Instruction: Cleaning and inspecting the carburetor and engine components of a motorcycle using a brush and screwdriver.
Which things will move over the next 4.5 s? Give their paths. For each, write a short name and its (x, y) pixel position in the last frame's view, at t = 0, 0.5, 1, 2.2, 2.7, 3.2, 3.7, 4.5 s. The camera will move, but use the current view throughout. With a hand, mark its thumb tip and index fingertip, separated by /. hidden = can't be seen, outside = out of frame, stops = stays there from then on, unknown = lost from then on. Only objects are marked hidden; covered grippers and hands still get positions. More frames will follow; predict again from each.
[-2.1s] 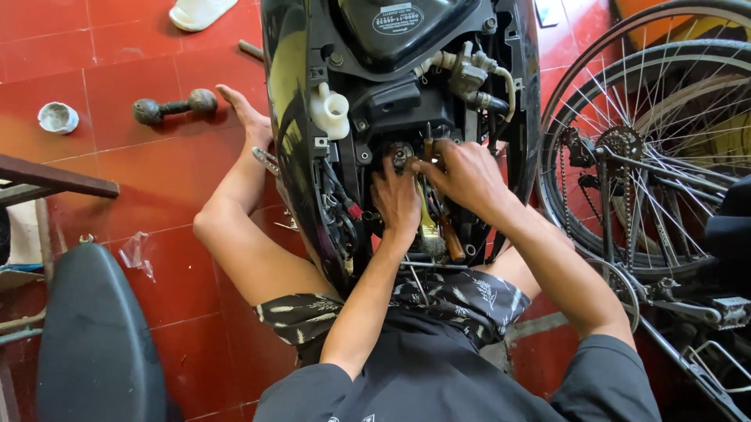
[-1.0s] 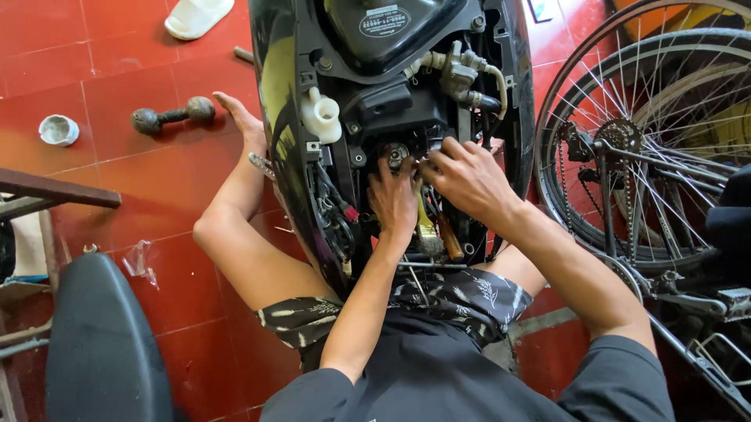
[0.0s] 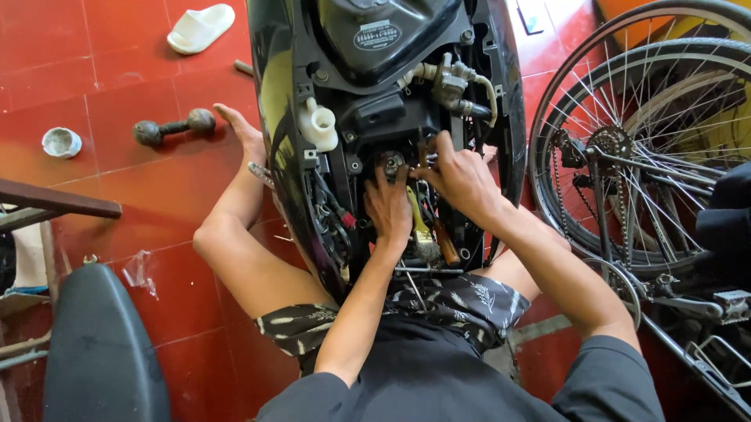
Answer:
small screwdriver with amber handle and metal tip: (422, 154) (423, 148) (415, 154) (398, 176) (415, 154) (408, 174) (405, 171) (398, 171)
right hand: (417, 173)/(437, 153) (427, 175)/(420, 166) (422, 174)/(433, 169) (419, 172)/(415, 171) (429, 170)/(437, 163) (426, 164)/(427, 162) (424, 162)/(426, 160) (419, 166)/(419, 162)

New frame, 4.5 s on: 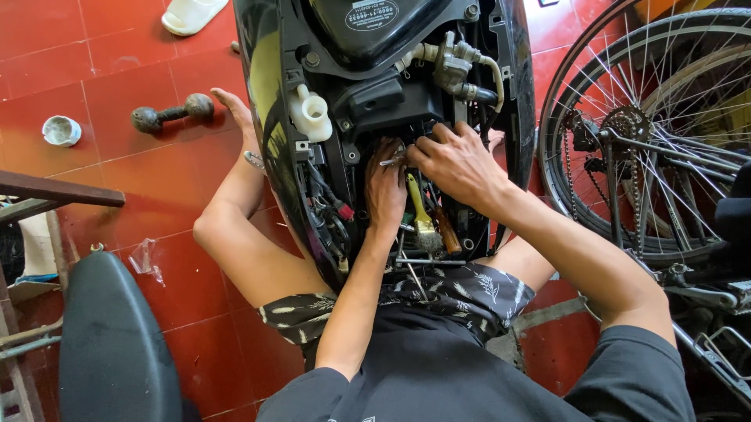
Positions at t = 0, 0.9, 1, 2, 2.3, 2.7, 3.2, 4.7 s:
small screwdriver with amber handle and metal tip: (397, 161) (406, 147) (408, 146) (420, 128) (401, 122) (398, 121) (398, 133) (391, 132)
left hand: (405, 163)/(406, 153) (406, 162)/(406, 154) (406, 162)/(405, 155) (400, 171)/(383, 150) stops
right hand: (418, 156)/(419, 151) (419, 153)/(428, 146) (418, 151)/(427, 146) (417, 144)/(426, 135) (401, 139)/(410, 133) (397, 138)/(405, 131) (401, 144)/(405, 137) (402, 141)/(396, 127)

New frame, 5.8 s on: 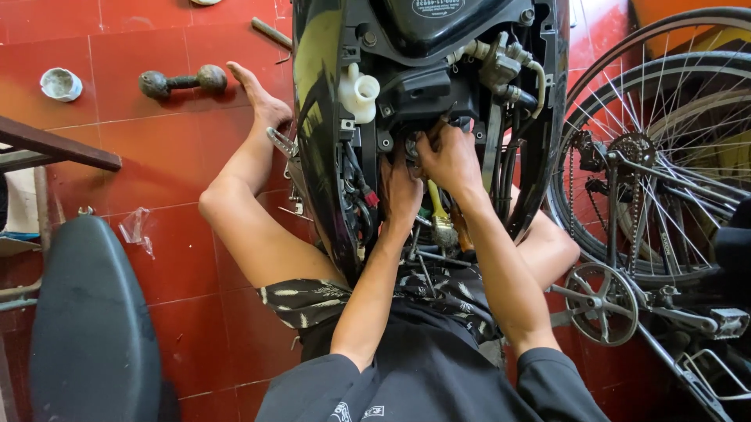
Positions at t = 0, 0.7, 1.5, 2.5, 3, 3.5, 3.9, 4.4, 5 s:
small screwdriver with amber handle and metal tip: (440, 127) (453, 139) (415, 136) (403, 134) (416, 121) (436, 140) (413, 140) (401, 139) (394, 127)
left hand: (415, 170)/(404, 141) (408, 171)/(402, 141) (411, 167)/(401, 141) (409, 163)/(403, 141) (411, 165)/(404, 142) (408, 165)/(402, 139) (426, 159)/(405, 142) stops
right hand: (416, 139)/(425, 151) (430, 142)/(429, 150) (425, 139)/(417, 135) (422, 134)/(417, 131) (406, 139)/(420, 140) (433, 146)/(438, 140) (427, 134)/(423, 131) (419, 134)/(412, 129) (412, 129)/(410, 125)

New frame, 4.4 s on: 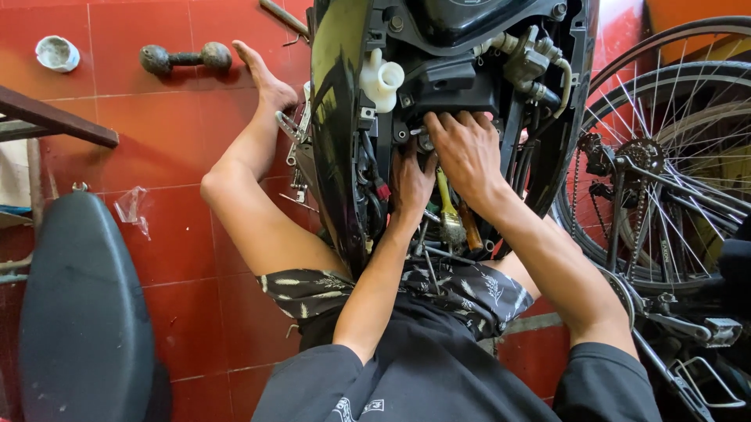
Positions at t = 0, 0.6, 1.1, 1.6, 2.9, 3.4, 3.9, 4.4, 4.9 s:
small screwdriver with amber handle and metal tip: (421, 130) (415, 118) (431, 116) (431, 112) (461, 119) (443, 129) (454, 120) (444, 120) (446, 119)
right hand: (440, 127)/(433, 121) (433, 120)/(432, 116) (439, 118)/(446, 114) (435, 120)/(447, 111) (440, 126)/(449, 152) (442, 137)/(448, 125) (436, 141)/(425, 133) stops

